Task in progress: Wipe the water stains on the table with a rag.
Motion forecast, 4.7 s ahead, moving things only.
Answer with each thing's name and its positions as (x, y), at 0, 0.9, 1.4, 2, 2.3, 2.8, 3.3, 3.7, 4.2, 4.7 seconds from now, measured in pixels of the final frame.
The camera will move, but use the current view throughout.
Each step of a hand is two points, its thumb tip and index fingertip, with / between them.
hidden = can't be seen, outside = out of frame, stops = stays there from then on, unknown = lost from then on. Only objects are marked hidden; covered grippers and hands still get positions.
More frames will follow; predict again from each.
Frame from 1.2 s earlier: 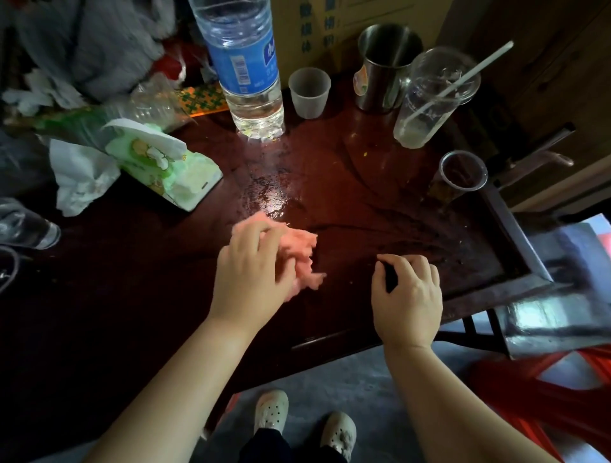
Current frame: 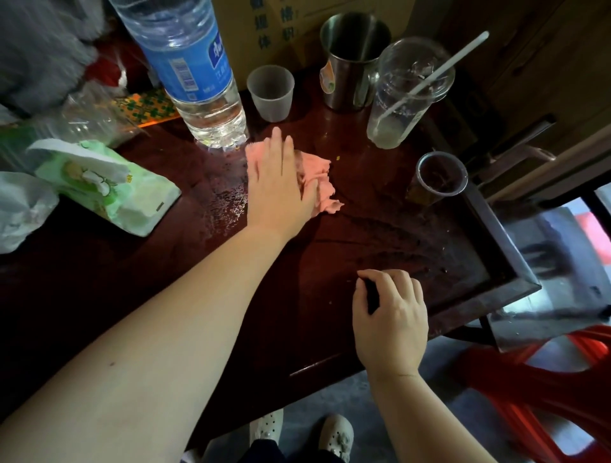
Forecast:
pink rag: (296, 178) (293, 230) (308, 179) (308, 179) (308, 178) (338, 174) (290, 240) (319, 183) (351, 215) (285, 254)
left hand: (311, 178)/(287, 142) (299, 243)/(294, 214) (297, 220)/(287, 182) (194, 299)/(182, 271) stops
right hand: (362, 281)/(362, 272) (364, 281)/(365, 272) (365, 281)/(363, 272) (348, 271)/(361, 266) (267, 166)/(295, 135) (304, 165)/(307, 139) (266, 265)/(244, 246) (281, 177)/(282, 163) (316, 235)/(309, 206) (258, 295)/(237, 269)

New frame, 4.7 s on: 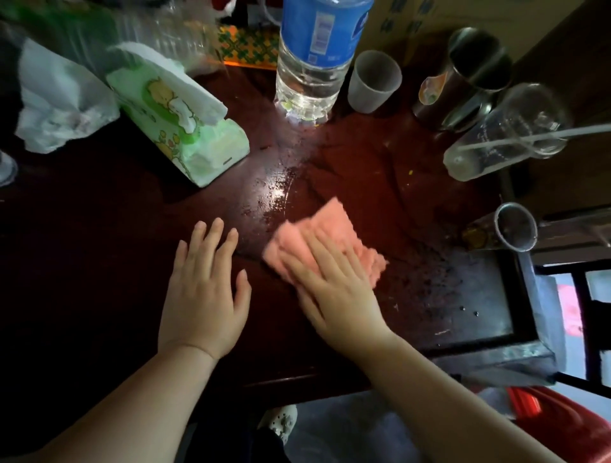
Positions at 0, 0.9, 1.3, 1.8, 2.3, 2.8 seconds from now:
pink rag: (327, 248) (315, 249) (317, 261) (310, 257) (100, 322) (26, 332)
left hand: (240, 269)/(228, 235) (238, 269)/(229, 234) (283, 285)/(279, 242) (333, 298)/(323, 257) (111, 362)/(63, 310) (11, 379)/outside
right hand: (301, 285)/(286, 252) (293, 285)/(274, 249) (351, 307)/(350, 265) (366, 335)/(370, 305) (158, 392)/(175, 343) (76, 419)/(105, 360)

